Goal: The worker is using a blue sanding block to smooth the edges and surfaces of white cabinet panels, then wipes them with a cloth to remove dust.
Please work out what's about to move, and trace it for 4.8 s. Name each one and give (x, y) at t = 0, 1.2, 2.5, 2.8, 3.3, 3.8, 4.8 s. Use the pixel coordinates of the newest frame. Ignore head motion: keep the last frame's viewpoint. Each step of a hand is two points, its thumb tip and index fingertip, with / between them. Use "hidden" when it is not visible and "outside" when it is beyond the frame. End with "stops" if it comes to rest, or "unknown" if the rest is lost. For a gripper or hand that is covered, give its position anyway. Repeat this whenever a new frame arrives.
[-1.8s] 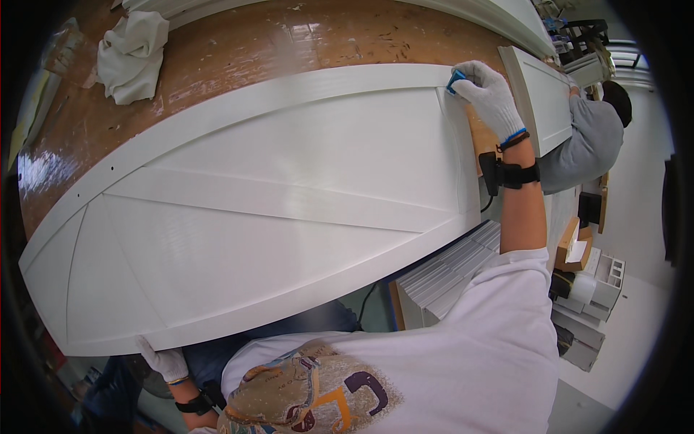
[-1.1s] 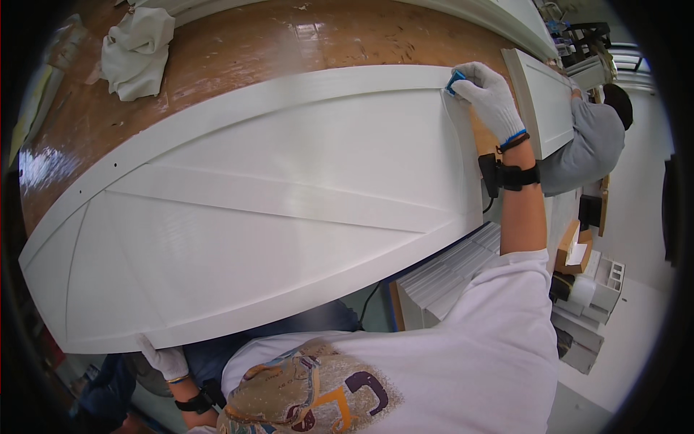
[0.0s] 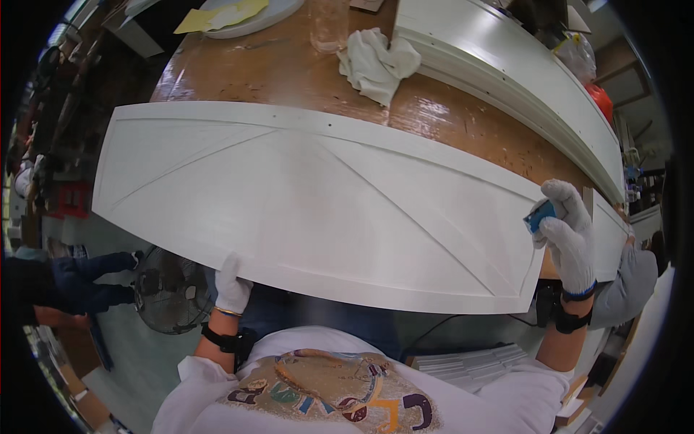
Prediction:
small blue sanding block: (539, 216) (237, 4) (238, 13) outside (264, 17) (584, 277) (574, 317)
long white cabinet panel with diagonal braces: (295, 204) (257, 209) (262, 211) (250, 212) (292, 202) (284, 193) (299, 190)
left hand: (228, 258)/(234, 244) (282, 297)/(299, 282) (285, 302)/(302, 281) (281, 294)/(296, 275) (258, 267)/(278, 261) (248, 264)/(266, 264) (285, 269)/(299, 278)
right hand: (544, 218)/(541, 193) (234, 3)/(237, 5) (234, 10)/(241, 3) outside outside/(274, 11) (587, 275)/(588, 267) (575, 321)/(581, 314)

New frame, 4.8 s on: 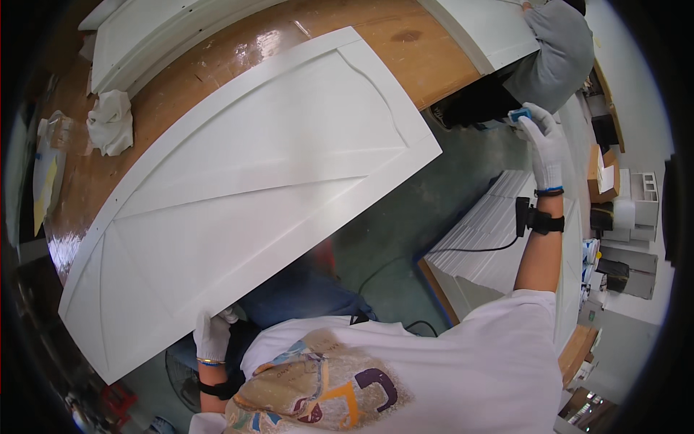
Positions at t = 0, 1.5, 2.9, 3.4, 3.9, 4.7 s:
small blue sanding block: (519, 115) (430, 143) (430, 143) (432, 142) (435, 122) (428, 121)
long white cabinet panel with diagonal braces: (154, 250) (169, 250) stops
right hand: (524, 118)/(525, 106) (437, 151)/(435, 137) (437, 152)/(434, 136) (438, 148)/(437, 134) (439, 127)/(444, 114) (432, 126)/(436, 109)

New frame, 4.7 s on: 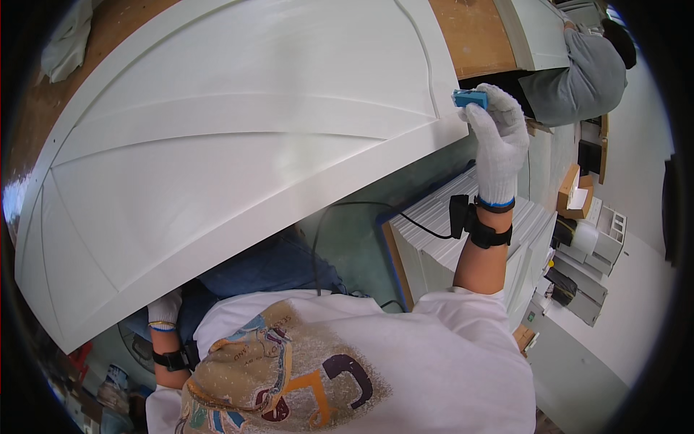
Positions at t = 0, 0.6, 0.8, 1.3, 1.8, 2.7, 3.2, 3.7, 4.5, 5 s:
small blue sanding block: (471, 99) (454, 120) (453, 120) (450, 117) (451, 122) (450, 123) (449, 123) (451, 115) (454, 101) outside
right hand: (475, 107)/(483, 89) (458, 128)/(461, 111) (458, 129)/(461, 112) (457, 126)/(458, 111) stops

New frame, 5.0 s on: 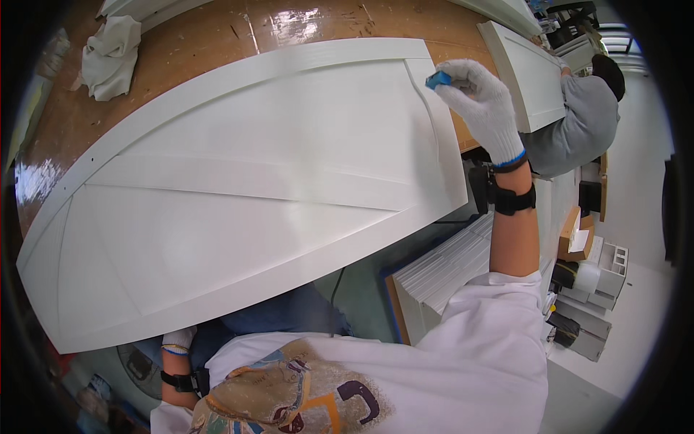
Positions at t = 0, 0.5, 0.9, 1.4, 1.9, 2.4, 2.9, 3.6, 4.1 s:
small blue sanding block: (438, 80) (421, 52) (416, 54) (414, 56) (419, 66) (439, 95) (440, 125) (446, 146) (444, 153)
left hand: (170, 303)/(179, 294) (175, 308)/(182, 296) (192, 313)/(184, 298) (198, 317)/(190, 301) (194, 316)/(187, 302) (189, 311)/(188, 299) (170, 306)/(179, 299) (168, 306)/(177, 299) (186, 307)/(184, 299)
right hand: (445, 91)/(444, 74) (422, 55)/(425, 45) (419, 62)/(420, 48) (419, 65)/(418, 49) (425, 74)/(422, 58) (441, 102)/(438, 84) (446, 126)/(443, 108) (450, 150)/(448, 133) (450, 153)/(449, 137)

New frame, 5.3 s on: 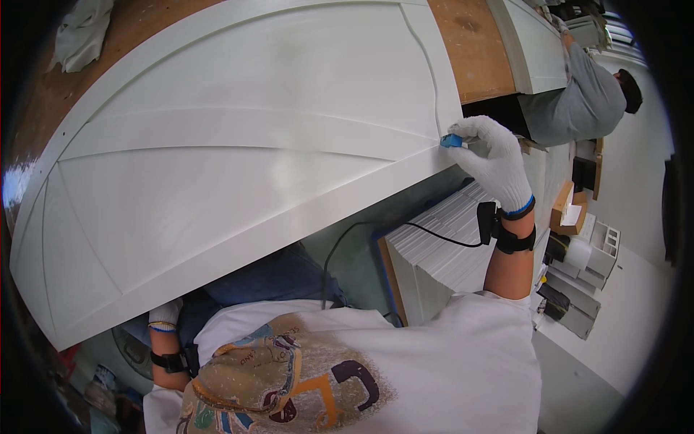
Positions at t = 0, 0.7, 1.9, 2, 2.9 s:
small blue sanding block: (452, 141) (452, 95) (451, 24) (438, 12) (426, 7)
right hand: (459, 146)/(459, 129) (457, 101)/(459, 84) (454, 34)/(456, 20) (441, 20)/(442, 6) (431, 16)/(431, 2)

